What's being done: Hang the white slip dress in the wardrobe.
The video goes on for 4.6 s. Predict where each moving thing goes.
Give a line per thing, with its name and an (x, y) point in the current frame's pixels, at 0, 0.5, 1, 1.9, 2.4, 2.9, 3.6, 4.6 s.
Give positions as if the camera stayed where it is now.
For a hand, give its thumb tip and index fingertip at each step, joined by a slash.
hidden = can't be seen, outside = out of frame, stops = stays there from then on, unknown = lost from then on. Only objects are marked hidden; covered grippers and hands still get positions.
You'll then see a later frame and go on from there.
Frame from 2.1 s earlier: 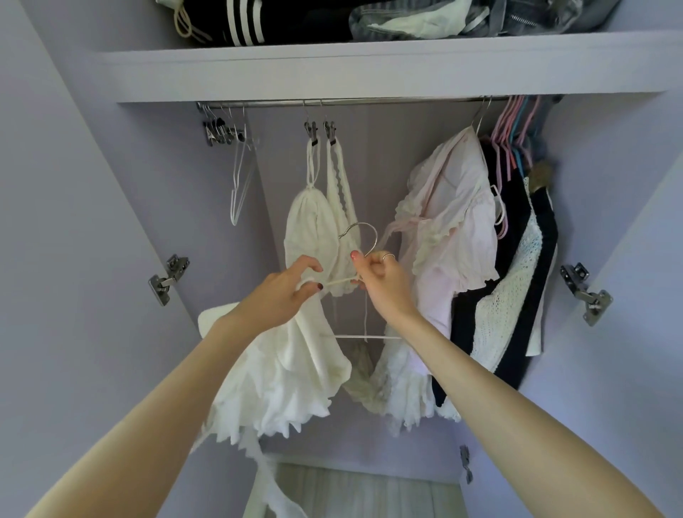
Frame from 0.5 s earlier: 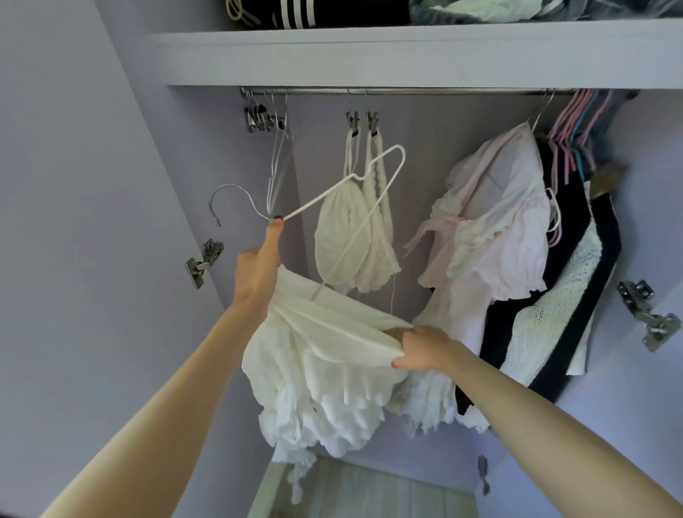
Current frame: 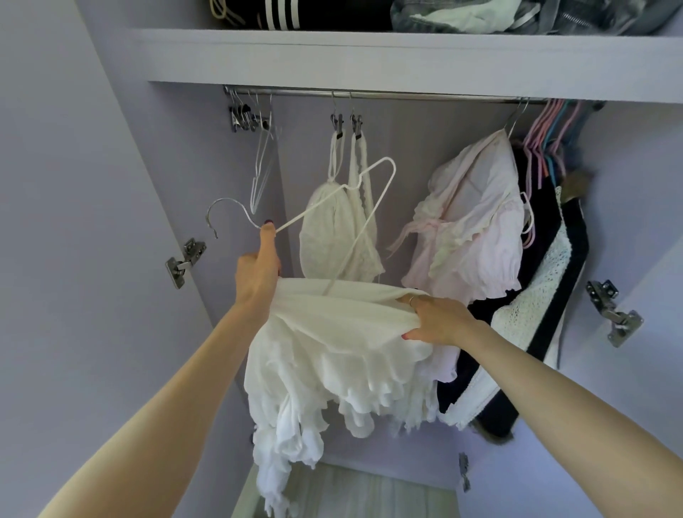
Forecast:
white ruffled slip dress: (331, 352) (334, 364) (329, 355) (333, 341) (380, 326) (488, 261) (459, 186) (464, 196)
white wire hanger: (309, 240) (318, 284) (325, 302) (333, 260) (390, 245) (507, 172) (507, 107) (488, 120)
left hand: (270, 223)/(273, 265) (295, 271)/(296, 290) (321, 294)/(316, 312) (328, 247)/(322, 255) (342, 250)/(338, 247) (369, 188)/(377, 156) (371, 150)/(388, 79) (420, 272)/(427, 238)
right hand: (400, 330)/(396, 292) (419, 328)/(418, 291) (420, 308)/(427, 265) (386, 270)/(412, 283) (453, 291)/(468, 293) (532, 230)/(535, 236) (501, 166)/(507, 163) (522, 300)/(511, 305)

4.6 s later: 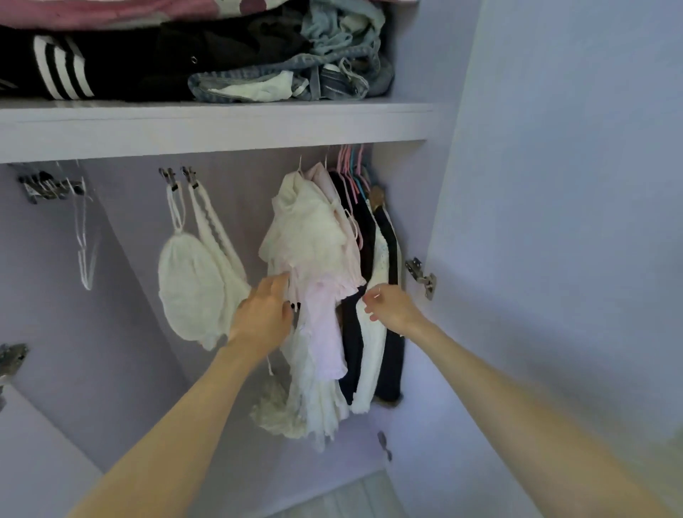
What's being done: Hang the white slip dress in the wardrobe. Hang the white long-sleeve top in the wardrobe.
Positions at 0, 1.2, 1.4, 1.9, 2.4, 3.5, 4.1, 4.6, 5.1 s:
left hand: (285, 300)/(284, 270) outside outside outside outside outside outside outside/(536, 505) outside
right hand: (366, 296)/(361, 303) outside outside outside outside outside outside (649, 515)/outside (455, 415)/(444, 417)

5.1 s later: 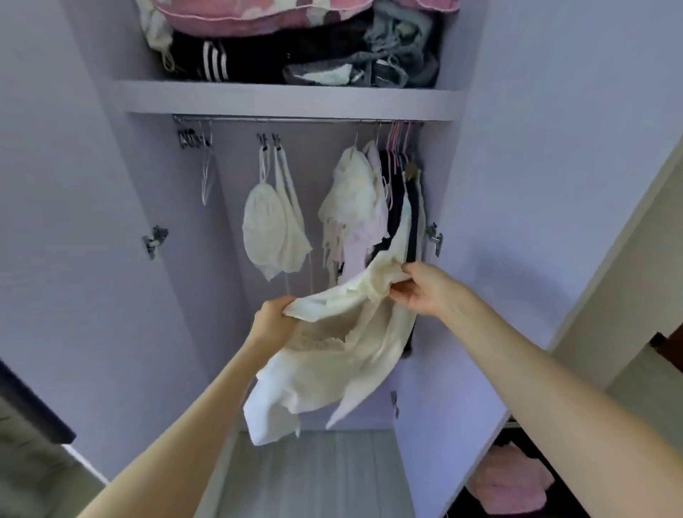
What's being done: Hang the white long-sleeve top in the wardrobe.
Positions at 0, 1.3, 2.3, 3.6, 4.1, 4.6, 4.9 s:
white long-sleeve top: (331, 347) (246, 219) (181, 212) (193, 222) (198, 226) stops
white wire hanger: (207, 174) (207, 174) (203, 168) (231, 160) (235, 165) (252, 171) (258, 171)
white wire hanger: (205, 174) (205, 174) (205, 174) (211, 170) (226, 170) stops
left hand: (299, 313)/(310, 312) (201, 217)/(207, 212) (166, 183)/(172, 182) (203, 179)/(203, 176) (190, 193)/(194, 188) stops
right hand: (394, 274)/(384, 269) (260, 206)/(270, 200) (201, 164)/(199, 170) (215, 164)/(217, 162) (230, 169)/(228, 163) (252, 162)/(246, 155) (256, 163)/(252, 155)

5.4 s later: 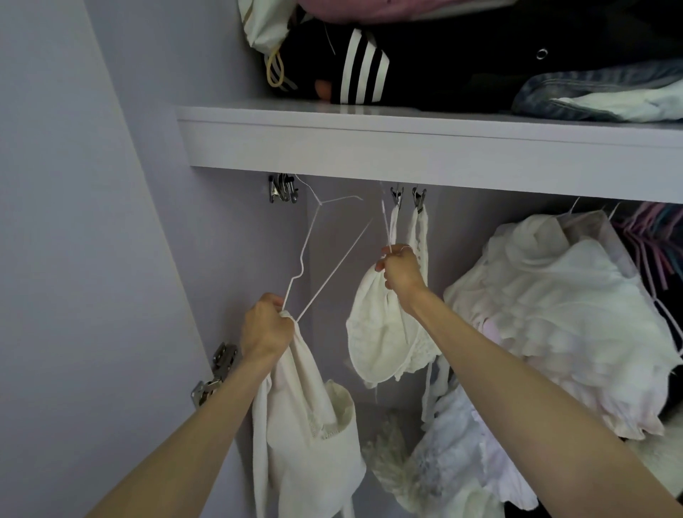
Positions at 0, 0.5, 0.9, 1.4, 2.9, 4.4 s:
white long-sleeve top: (306, 427) (301, 425) (303, 413) (297, 412) (298, 408) outside
white wire hanger: (395, 267) (403, 286) (405, 288) (403, 285) (389, 302) (604, 495)
white wire hanger: (323, 244) (322, 253) (327, 237) (312, 239) (306, 235) outside
left hand: (276, 314)/(280, 302) (259, 309)/(262, 298) (260, 290)/(262, 274) (248, 292)/(247, 278) (265, 282)/(264, 266) (425, 453)/(420, 462)
right hand: (390, 266)/(382, 250) (409, 277)/(396, 263) (405, 279)/(397, 262) (413, 272)/(398, 258) (401, 288)/(387, 277) (623, 445)/(591, 462)

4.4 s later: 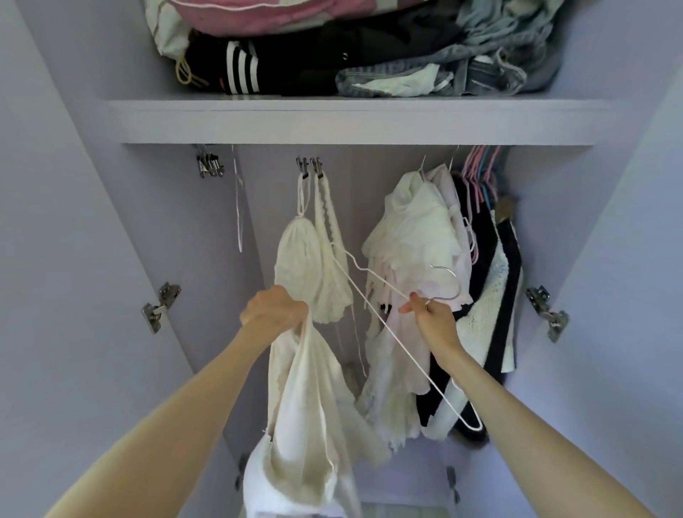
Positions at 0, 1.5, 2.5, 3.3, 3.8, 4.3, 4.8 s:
white long-sleeve top: (307, 422) (318, 436) (341, 396) (339, 382) (340, 413) (333, 407) (303, 404)
white wire hanger: (403, 326) (403, 371) (415, 356) (424, 362) (389, 349) (367, 299) (341, 289)
left hand: (292, 312)/(287, 316) (307, 322)/(304, 323) (363, 315)/(354, 269) (307, 229)/(312, 231) (373, 306)/(364, 299) (337, 273)/(333, 282) (325, 243)/(277, 275)
right hand: (414, 296)/(398, 309) (406, 335)/(402, 359) (421, 310)/(416, 325) (436, 313)/(446, 358) (417, 286)/(408, 344) (403, 344)/(404, 370) (336, 354)/(311, 320)

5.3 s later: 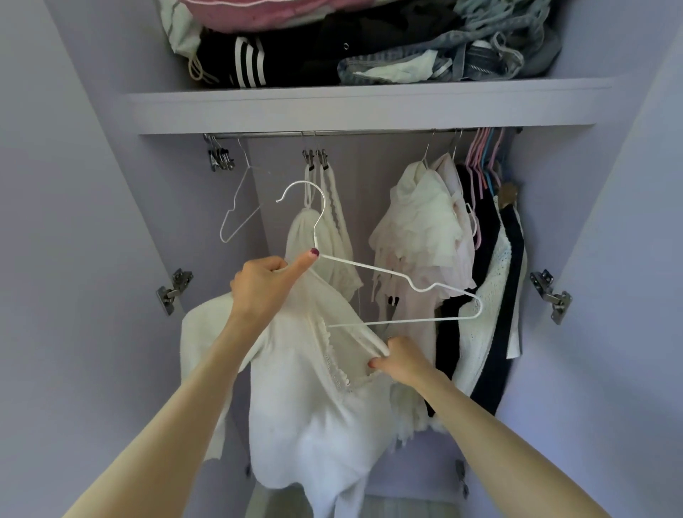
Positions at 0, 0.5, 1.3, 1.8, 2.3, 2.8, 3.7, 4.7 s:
white long-sleeve top: (309, 385) (324, 377) (342, 403) (345, 389) (353, 368) (366, 344) (376, 353) (357, 340)
white wire hanger: (326, 286) (314, 299) (340, 327) (343, 323) (331, 288) (364, 256) (356, 257) (318, 253)
left hand: (314, 250)/(268, 280) (298, 266)/(259, 295) (331, 294)/(301, 317) (335, 295)/(311, 315) (310, 259)/(297, 288) (248, 275)/(248, 257) (299, 253)/(305, 265) (263, 258)/(275, 266)
right hand: (368, 363)/(383, 359) (432, 346)/(434, 345) (439, 307)/(438, 312) (430, 284)/(419, 270) (412, 291)/(421, 297) (440, 265)/(451, 276) (434, 249)/(453, 261) (496, 270)/(494, 255)

